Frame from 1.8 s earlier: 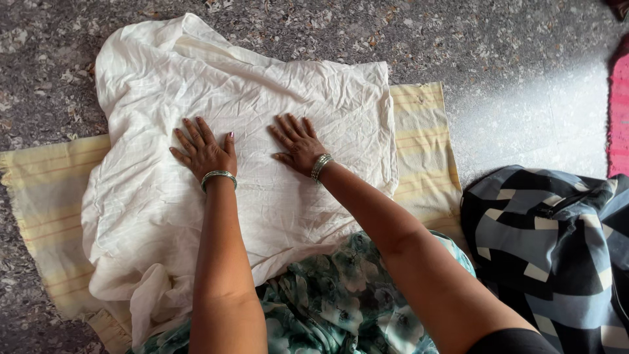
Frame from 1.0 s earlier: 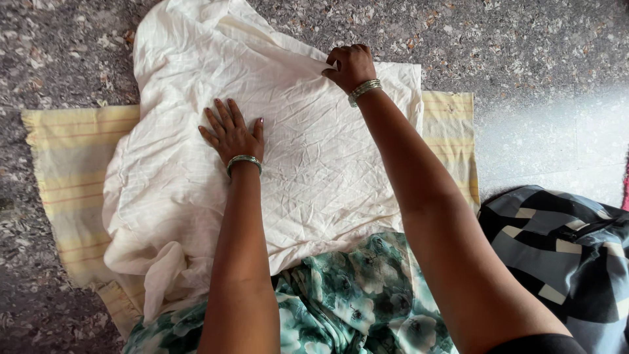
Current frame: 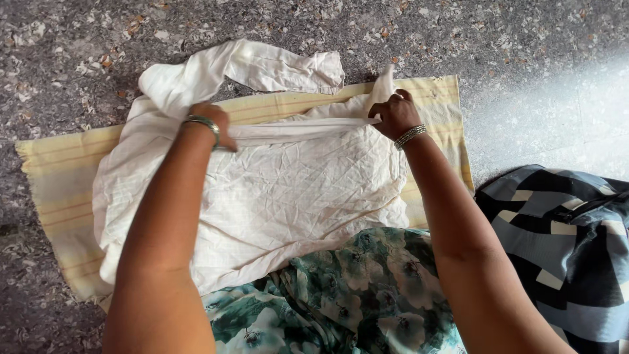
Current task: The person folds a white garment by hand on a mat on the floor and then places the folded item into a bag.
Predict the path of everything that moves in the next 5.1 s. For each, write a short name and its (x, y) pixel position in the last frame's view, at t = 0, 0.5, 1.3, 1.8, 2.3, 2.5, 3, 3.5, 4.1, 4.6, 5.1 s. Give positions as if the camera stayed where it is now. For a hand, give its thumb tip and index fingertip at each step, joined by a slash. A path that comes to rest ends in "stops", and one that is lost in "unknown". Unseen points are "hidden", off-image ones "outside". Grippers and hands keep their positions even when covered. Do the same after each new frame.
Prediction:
white long-sleeved shirt: (251, 172) (251, 173) (240, 192) (241, 189) (242, 186) (242, 188) (233, 186) (206, 202) (202, 206) (126, 237) (227, 180)
left hand: (233, 150)/(218, 128) (117, 102)/(69, 72) (217, 134)/(198, 116) (227, 142)/(200, 117) (262, 137)/(242, 112) (258, 145)/(241, 120) (253, 158)/(239, 134) (252, 157)/(234, 134) (249, 156)/(227, 136) (250, 159)/(233, 138) (250, 154)/(238, 147)
right hand: (370, 124)/(373, 119) (402, 109)/(404, 108) (350, 128)/(353, 113) (342, 124)/(362, 107) (295, 139)/(303, 118) (295, 142)/(306, 116) (268, 157)/(268, 130) (222, 163)/(223, 138) (132, 191)/(134, 182) (194, 81)/(173, 44) (353, 142)/(363, 126)

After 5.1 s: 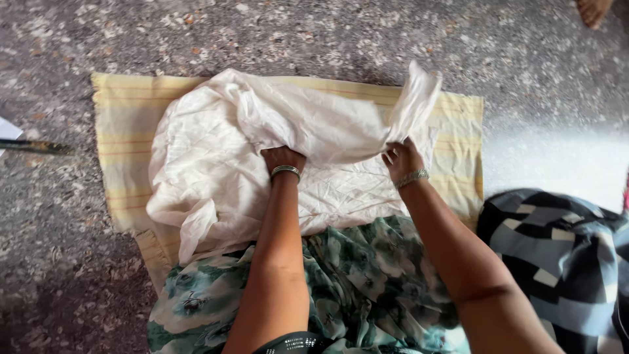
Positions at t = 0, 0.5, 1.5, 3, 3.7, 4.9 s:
white long-sleeved shirt: (290, 148) (293, 155) (297, 159) (306, 161) (311, 158) (305, 162)
left hand: (301, 135)/(289, 128) (255, 121)/(259, 111) (225, 141)/(231, 124) (307, 119)/(305, 113) (327, 148)/(309, 121) (315, 164)/(314, 151)
right hand: (395, 140)/(403, 130) (415, 135)/(424, 122) (448, 156)/(439, 153) (435, 136)/(433, 132) (432, 148)/(439, 134) (427, 147)/(428, 140)

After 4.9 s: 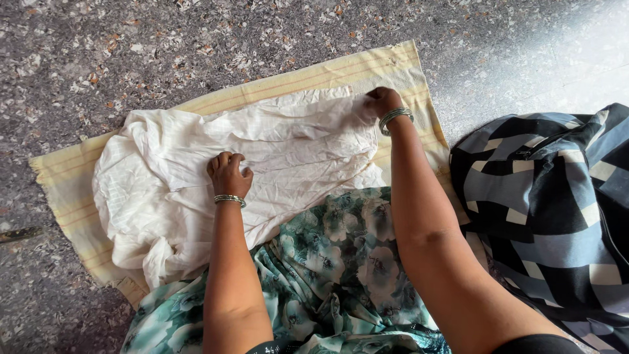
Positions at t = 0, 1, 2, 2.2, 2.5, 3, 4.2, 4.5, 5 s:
white long-sleeved shirt: (241, 172) (223, 170) (226, 171) (224, 170) (225, 167) (218, 158) (233, 164) (239, 166) (240, 163)
left hand: (249, 170)/(242, 160) (196, 137)/(178, 121) (242, 140)/(223, 108) (232, 142)/(215, 122) (213, 131)/(203, 115) (265, 115)/(246, 92) (286, 199)/(274, 190) (252, 229)/(254, 221) (200, 224)/(208, 210)
right hand: (366, 108)/(367, 99) (291, 144)/(293, 119) (340, 115)/(351, 102) (345, 106)/(352, 97) (349, 91)/(354, 82) (304, 89)/(314, 55) (325, 198)/(315, 176) (350, 188)/(350, 181) (396, 147)/(394, 142)

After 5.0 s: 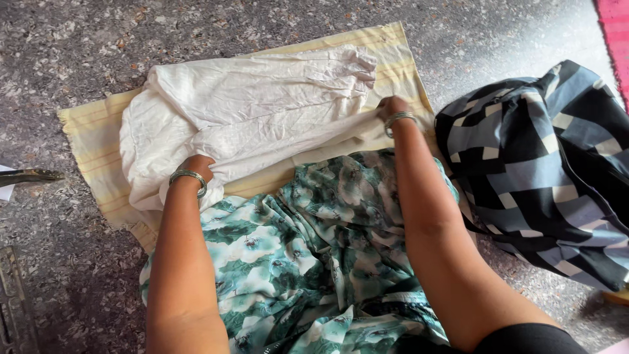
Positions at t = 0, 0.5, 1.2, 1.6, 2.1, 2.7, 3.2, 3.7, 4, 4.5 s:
white long-sleeved shirt: (246, 116) (254, 119) (258, 113) (258, 107) (248, 106) (234, 106) (230, 107) (224, 107) stops
left hand: (206, 171)/(213, 161) (194, 173)/(204, 166) (170, 159)/(165, 158) (154, 139)/(159, 137) (141, 111)/(150, 103) (271, 114)/(257, 93) (231, 123)/(204, 111) (263, 127)/(248, 108) (256, 124)/(236, 106) (257, 124)/(235, 106)
right hand: (381, 110)/(379, 107) (397, 118)/(399, 106) (409, 82)/(406, 77) (395, 98)/(398, 92) (381, 90)/(382, 84) (283, 116)/(287, 90) (309, 119)/(319, 91) (286, 128)/(293, 97) (303, 108)/(320, 80) (265, 134)/(264, 102)

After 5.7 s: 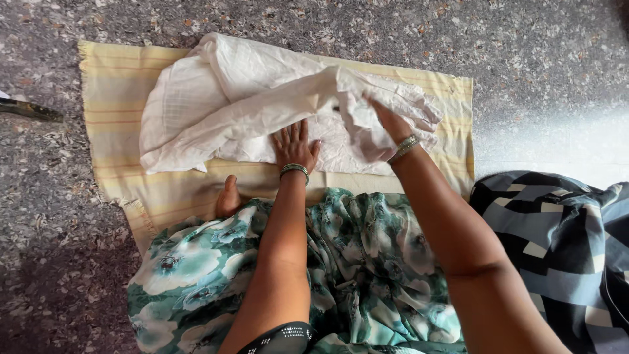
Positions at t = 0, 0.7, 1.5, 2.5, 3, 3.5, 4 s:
white long-sleeved shirt: (280, 108) (297, 114) (323, 119) (314, 113) (318, 114) (316, 116) (309, 115)
left hand: (318, 141)/(302, 118) (326, 144)/(316, 143) (265, 126)/(265, 112) (229, 96)/(225, 93) (299, 145)/(293, 125) (242, 130)/(244, 123) (234, 128)/(233, 118)
right hand: (380, 90)/(355, 91) (425, 132)/(430, 99) (450, 139)/(451, 104) (434, 138)/(430, 126) (448, 108)/(449, 103) (426, 119)/(428, 116) (417, 133)/(416, 128)

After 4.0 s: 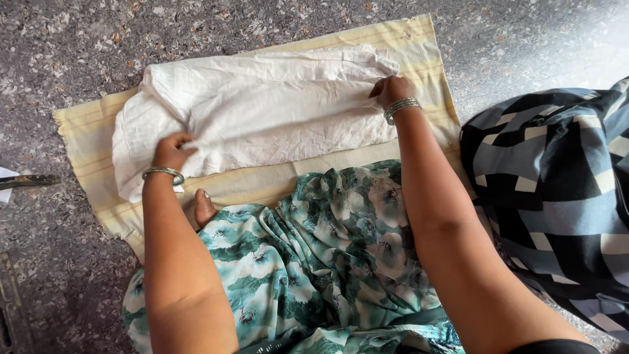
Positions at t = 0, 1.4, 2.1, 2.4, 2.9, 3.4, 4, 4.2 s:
white long-sleeved shirt: (255, 113) (239, 114) (238, 113) (233, 113) (232, 116) (233, 112) (239, 112) (229, 114)
left hand: (192, 146)/(188, 137) (222, 126)/(215, 129) (254, 139)/(232, 115) (264, 129)/(248, 109) (246, 133)/(220, 115) (220, 132)/(210, 138) (173, 134)/(160, 135) (190, 133)/(178, 134)
right hand: (374, 98)/(372, 93) (368, 133)/(373, 115) (385, 86)/(392, 80) (356, 89)/(359, 78) (359, 106)/(369, 86) (329, 127)/(330, 101) (329, 122)/(333, 102) (288, 124)/(287, 112)

